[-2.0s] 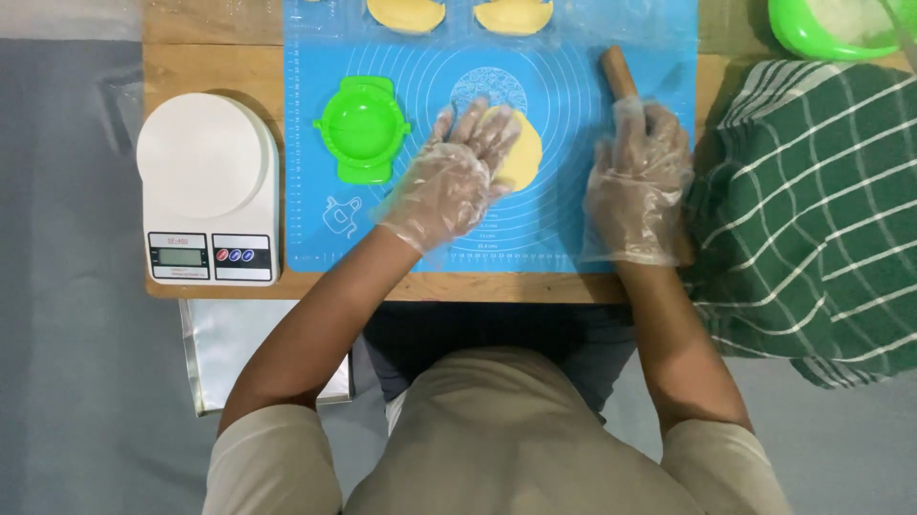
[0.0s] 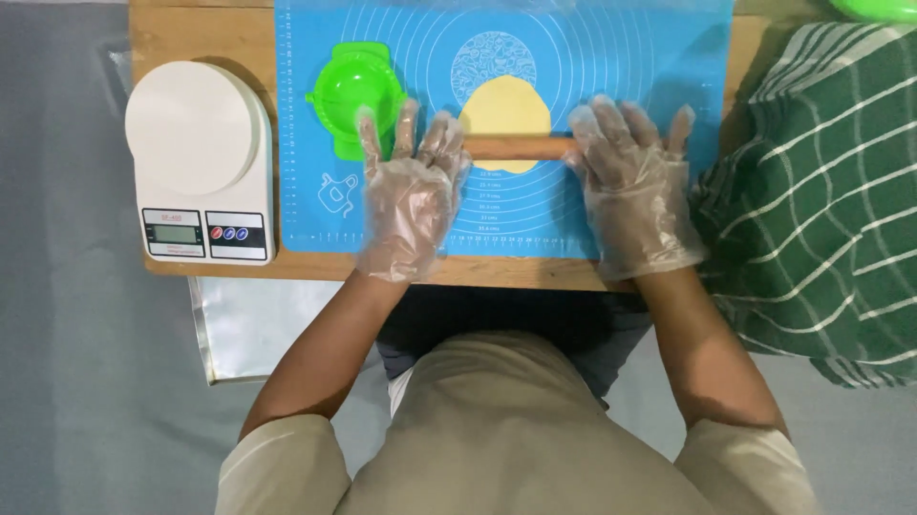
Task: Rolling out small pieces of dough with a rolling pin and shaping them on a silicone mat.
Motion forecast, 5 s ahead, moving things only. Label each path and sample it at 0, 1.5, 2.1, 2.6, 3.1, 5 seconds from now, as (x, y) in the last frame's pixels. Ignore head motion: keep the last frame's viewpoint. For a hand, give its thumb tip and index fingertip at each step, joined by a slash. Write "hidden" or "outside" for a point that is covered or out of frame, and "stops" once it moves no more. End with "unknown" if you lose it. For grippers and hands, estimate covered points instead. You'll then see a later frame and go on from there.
wooden rolling pin: (527, 147) (535, 96) (555, 127) (541, 149) (542, 121) (544, 143)
left hand: (403, 150)/(394, 104) (415, 109)/(436, 79) (438, 121)/(428, 90) (442, 123)/(436, 67) (449, 19)/(435, 30) (475, 199)/(465, 171)
right hand: (574, 159)/(582, 123) (569, 93)/(555, 47) (577, 169)/(594, 112) (615, 185)/(600, 138) (605, 181)/(597, 127) (576, 138)/(564, 103)

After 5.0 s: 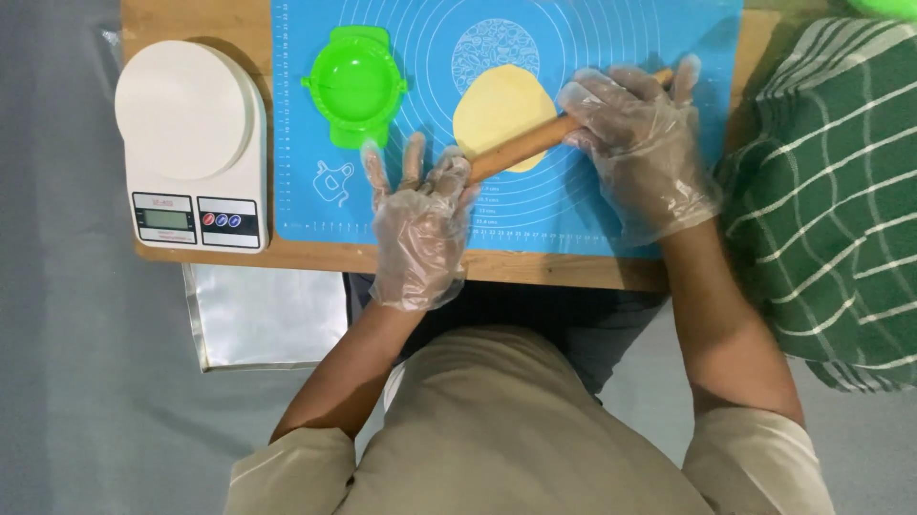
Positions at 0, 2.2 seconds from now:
left hand: (475, 190)/(465, 161) (442, 135)/(396, 47)
right hand: (580, 130)/(569, 93) (574, 130)/(601, 75)

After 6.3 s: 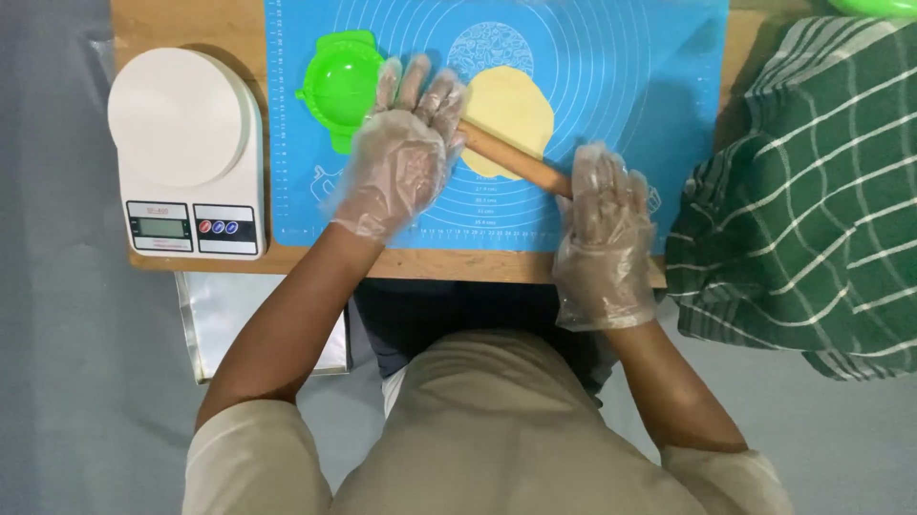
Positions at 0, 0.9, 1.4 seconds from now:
wooden rolling pin: (521, 162) (519, 142) (524, 78)
left hand: (416, 120)/(434, 71) (411, 108)/(407, 53) (430, 93)/(406, 3)
right hand: (572, 202)/(580, 156) (569, 161)/(571, 119) (562, 93)/(592, 33)

